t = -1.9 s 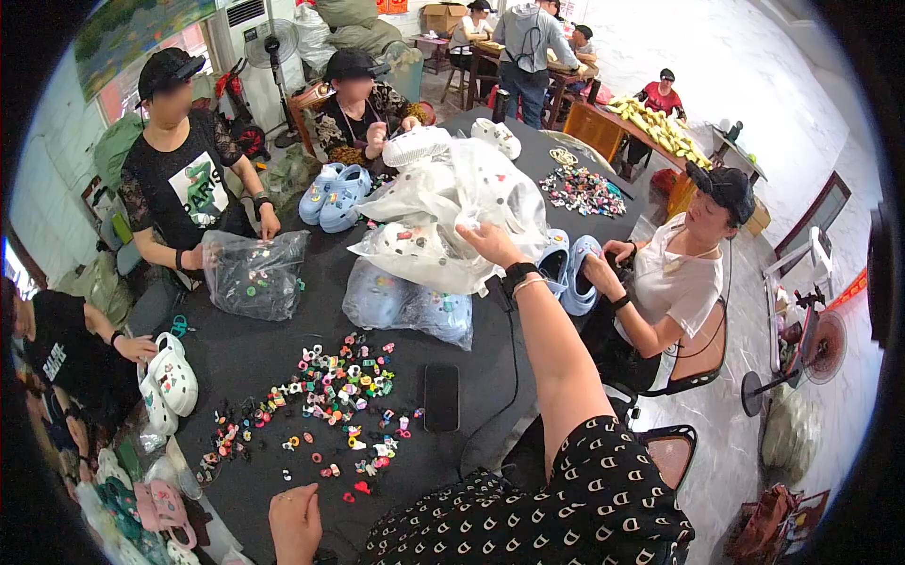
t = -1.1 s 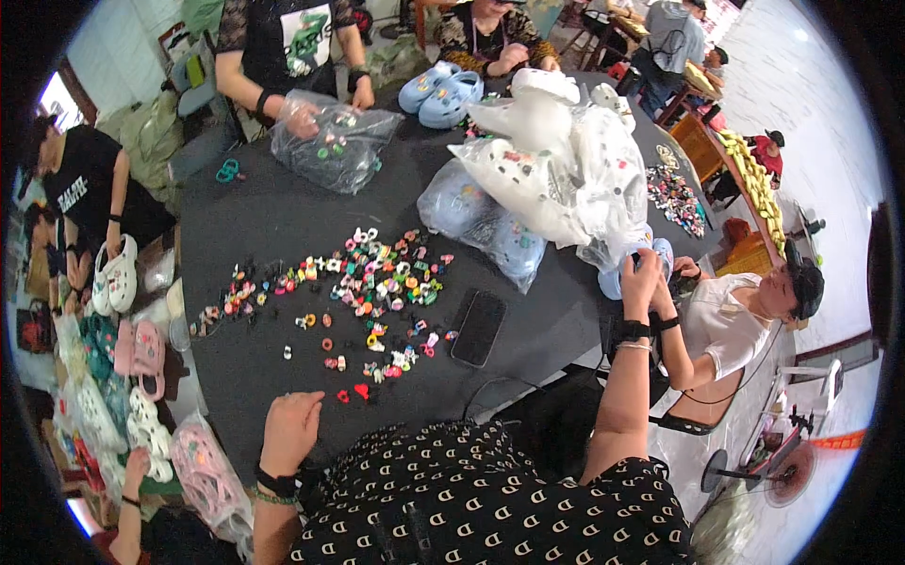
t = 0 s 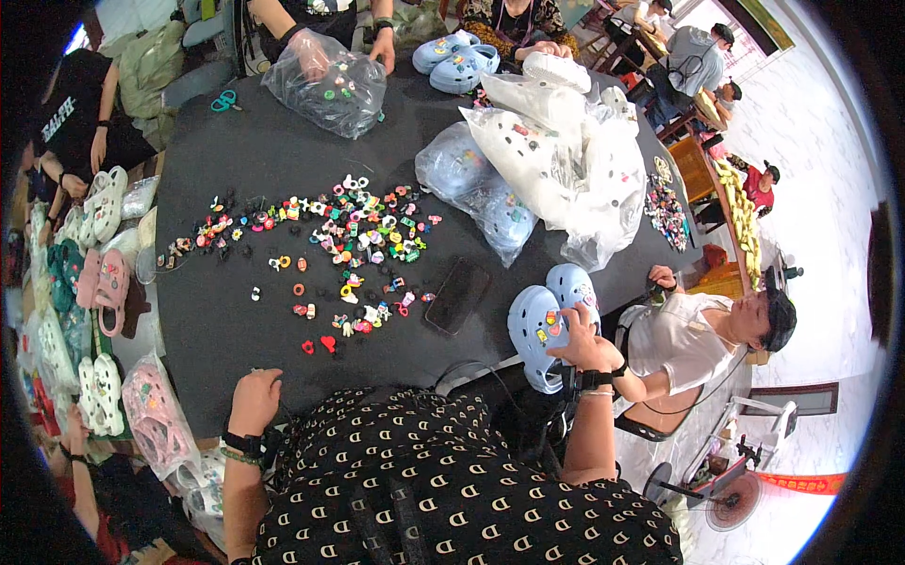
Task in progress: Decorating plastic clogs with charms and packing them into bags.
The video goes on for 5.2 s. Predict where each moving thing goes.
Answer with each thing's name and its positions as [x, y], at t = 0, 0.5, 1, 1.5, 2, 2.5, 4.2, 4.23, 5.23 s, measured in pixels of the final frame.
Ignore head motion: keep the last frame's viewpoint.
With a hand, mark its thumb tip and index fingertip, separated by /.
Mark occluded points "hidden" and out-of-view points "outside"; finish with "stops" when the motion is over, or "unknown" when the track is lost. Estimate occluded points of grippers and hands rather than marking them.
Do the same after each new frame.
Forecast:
light blue clog with charms: [536, 335] [545, 334] [494, 308] [237, 303] [184, 369] [203, 359] [205, 334] stops
light blue clog with charms: [573, 297] [576, 295] [522, 259] [224, 241] [217, 310] [248, 304] [247, 375] [247, 375] [240, 373]
left hand: [277, 385]/[277, 374] [274, 381]/[274, 372] [248, 391]/[248, 388] [216, 400]/[215, 388] [210, 398]/[208, 383] [229, 368]/[215, 359] [208, 383]/[184, 357] [205, 384]/[183, 360] [220, 373]/[225, 373]
right hand: [552, 355]/[566, 312] [584, 338]/[577, 313] [551, 300]/[541, 280] [267, 266]/[253, 254] [231, 316]/[225, 307] [278, 315]/[290, 283] [357, 349]/[351, 338] [357, 344]/[353, 333] [310, 294]/[312, 278]

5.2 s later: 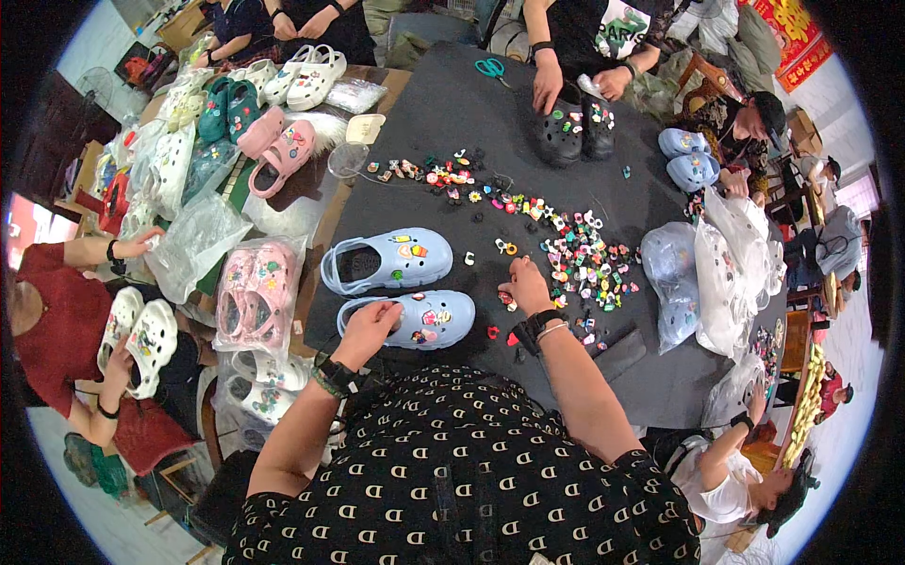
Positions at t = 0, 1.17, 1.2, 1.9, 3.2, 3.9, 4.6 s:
small shoe charm: hidden [502, 251] [502, 251] [474, 263] [449, 293] hidden hidden
left hand: [397, 308]/[393, 309] [426, 313]/[403, 314] [425, 314]/[402, 314] [425, 310]/[402, 310] [429, 314]/[403, 309] [389, 300]/[379, 283] [378, 299]/[377, 283]
right hand: [504, 287]/[515, 275] [495, 278]/[504, 270] [488, 276]/[499, 267] [473, 268]/[472, 265] [449, 306]/[452, 280] [468, 319]/[471, 298] [485, 343]/[492, 314]

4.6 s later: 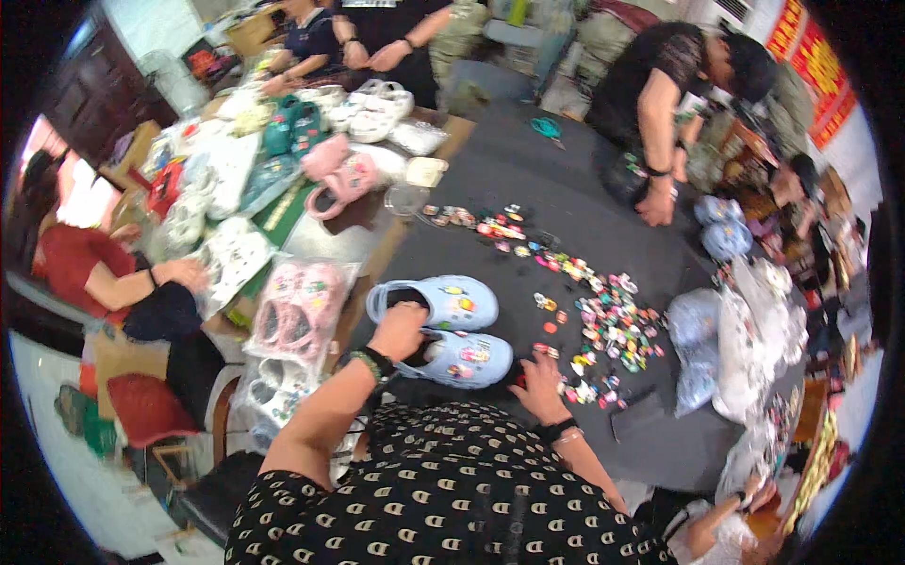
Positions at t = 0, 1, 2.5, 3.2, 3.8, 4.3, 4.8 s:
light blue clog with charms: [438, 302] [300, 212] [299, 189] stops
light blue clog with charms: [452, 359] [313, 238] [284, 229] stops
white clog with pastel charms: [286, 379] [286, 379] [286, 379] [286, 379] [286, 379] [296, 381] [310, 404]
clear plastic bag: [277, 391] [277, 391] [277, 391] [277, 391] [277, 391] [285, 391] [298, 404]
left hand: [421, 334]/[422, 319] [289, 233]/[277, 236] [403, 328]/[402, 310] [392, 393]/[382, 383] [304, 410]/[286, 402] [299, 401]/[285, 387] [287, 400]/[282, 390]
right hand: [514, 390]/[525, 363] [520, 403]/[543, 366] [498, 393]/[520, 360] [518, 391]/[535, 355] [514, 400]/[532, 364] unknown

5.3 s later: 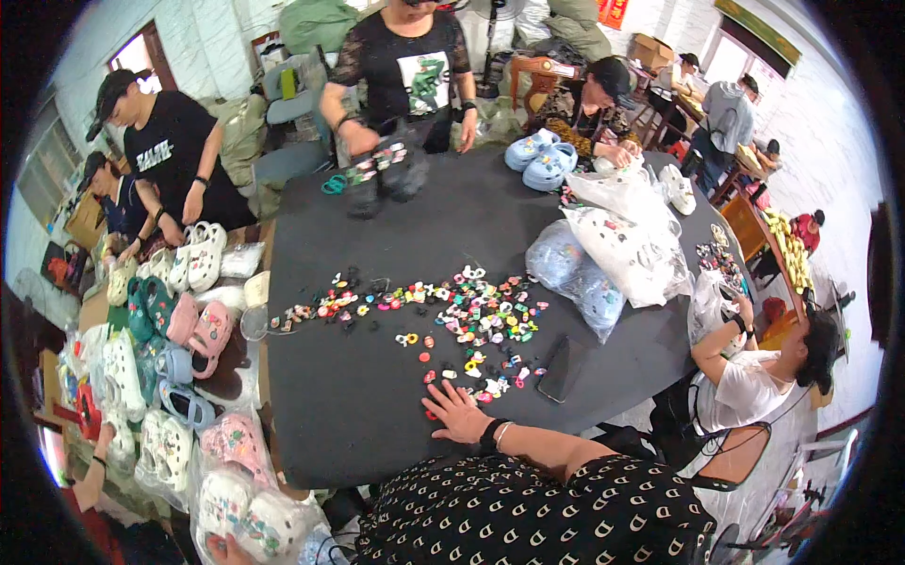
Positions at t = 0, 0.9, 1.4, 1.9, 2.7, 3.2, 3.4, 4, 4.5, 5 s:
white clog with pastel charms: [226, 506] [357, 392] [347, 398] [353, 393] [345, 405] [324, 420] [309, 424] [311, 418] [226, 492] [226, 492]
white clog with green charms: [274, 525] [392, 434] [381, 438] [387, 435] [380, 441] [351, 471] [346, 466] [345, 460] hidden hidden
clear plastic bag: [252, 516] [361, 413] [361, 412] [368, 408] [377, 398] [388, 388] [435, 344] [467, 299] [332, 415] [381, 454]
left hand: [232, 533]/[221, 532] [301, 433]/[283, 429] [311, 439]/[318, 435] [342, 435]/[325, 413] [357, 419]/[356, 407] [342, 431]/[346, 419] [322, 436]/[321, 425] [338, 430]/[321, 416] [329, 415]/[339, 392] [374, 450]/[377, 449]
right hand: [436, 435]/[427, 399] [461, 406]/[454, 395] [454, 412]/[459, 397] [460, 403]/[464, 394] [467, 381]/[456, 346] [453, 358]/[446, 349] [499, 307]/[496, 299] [474, 327]/[482, 318] [395, 451]/[370, 448] [404, 429]/[384, 423]

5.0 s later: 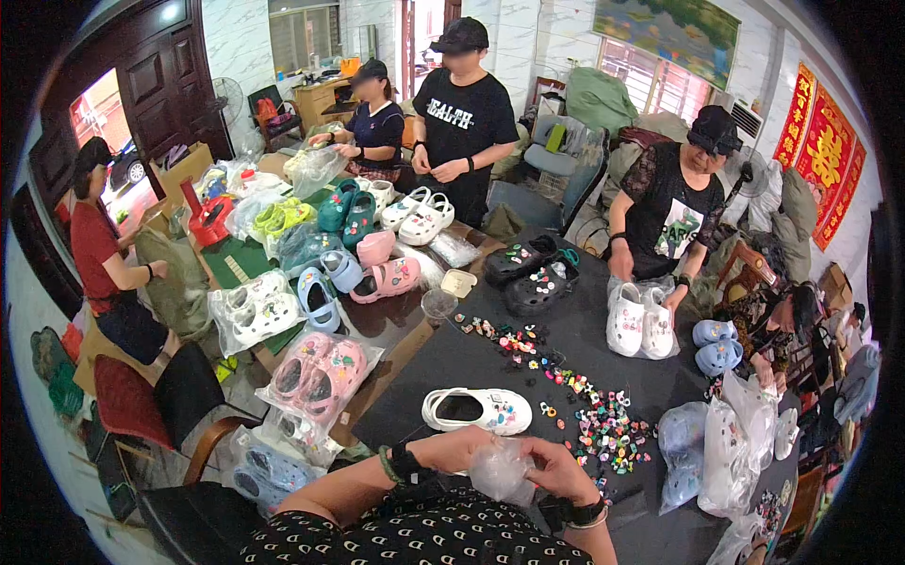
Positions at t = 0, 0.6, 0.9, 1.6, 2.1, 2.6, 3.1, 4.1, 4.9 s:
white clog with pastel charms: [477, 411] [477, 411] [477, 411] [477, 411] [477, 411] [477, 411] [477, 411] [511, 397] [502, 408]
clear plastic bag: [502, 470] [538, 427] [534, 395] [487, 397] [502, 421] [483, 408] [428, 387] [461, 407] [455, 405]
left hand: [493, 464]/[493, 465] [506, 436]/[517, 413] [515, 447]/[525, 412] [478, 403]/[480, 390] [494, 431]/[501, 417] [480, 417]/[480, 401] [415, 389]/[414, 374] [466, 425]/[465, 417] [475, 425]/[475, 413]
right hand: [526, 467]/[521, 452] [561, 433]/[567, 427] [545, 429]/[560, 408] [500, 459]/[504, 428] [512, 442]/[516, 424] [478, 462]/[468, 439] [546, 444]/[543, 434] [555, 486]/[554, 482] [527, 484]/[532, 476]

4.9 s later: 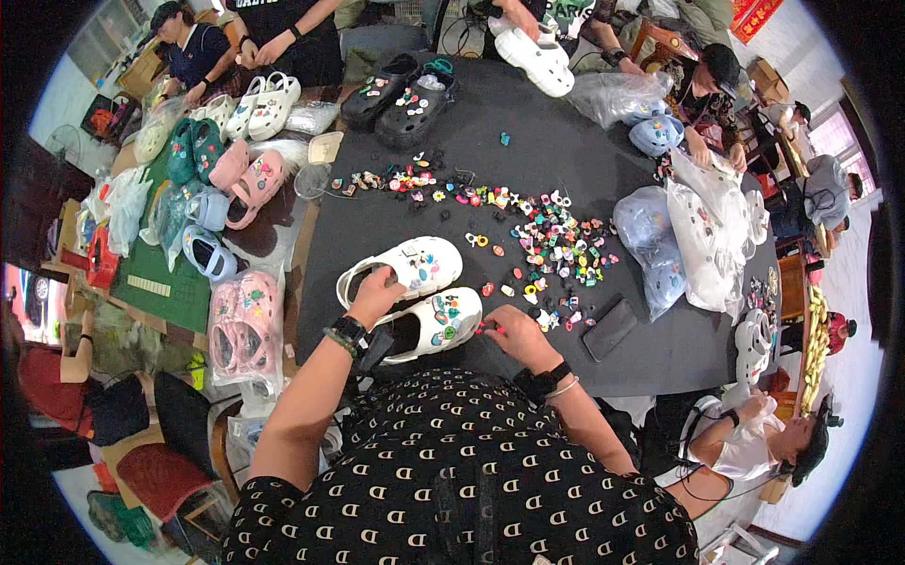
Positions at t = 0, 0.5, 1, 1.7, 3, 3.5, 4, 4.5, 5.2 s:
small white shoe charm: hidden hidden hidden [529, 261] [506, 291] [451, 301] [453, 299] [445, 307] [443, 309]
left hand: [403, 292]/[398, 277] [377, 294]/[375, 287] [391, 264]/[388, 277] [399, 268]/[389, 282] [404, 283]/[392, 290] [418, 300]/[418, 319] [441, 308]/[444, 319] [437, 308]/[448, 307] [438, 313]/[448, 310]
right hand: [489, 333]/[490, 323] [497, 325]/[501, 316] [543, 315]/[549, 309] [520, 286]/[532, 272] [503, 305]/[507, 285] [450, 331]/[450, 298] [450, 323]/[454, 296] [455, 320]/[451, 306] [452, 330]/[454, 309]

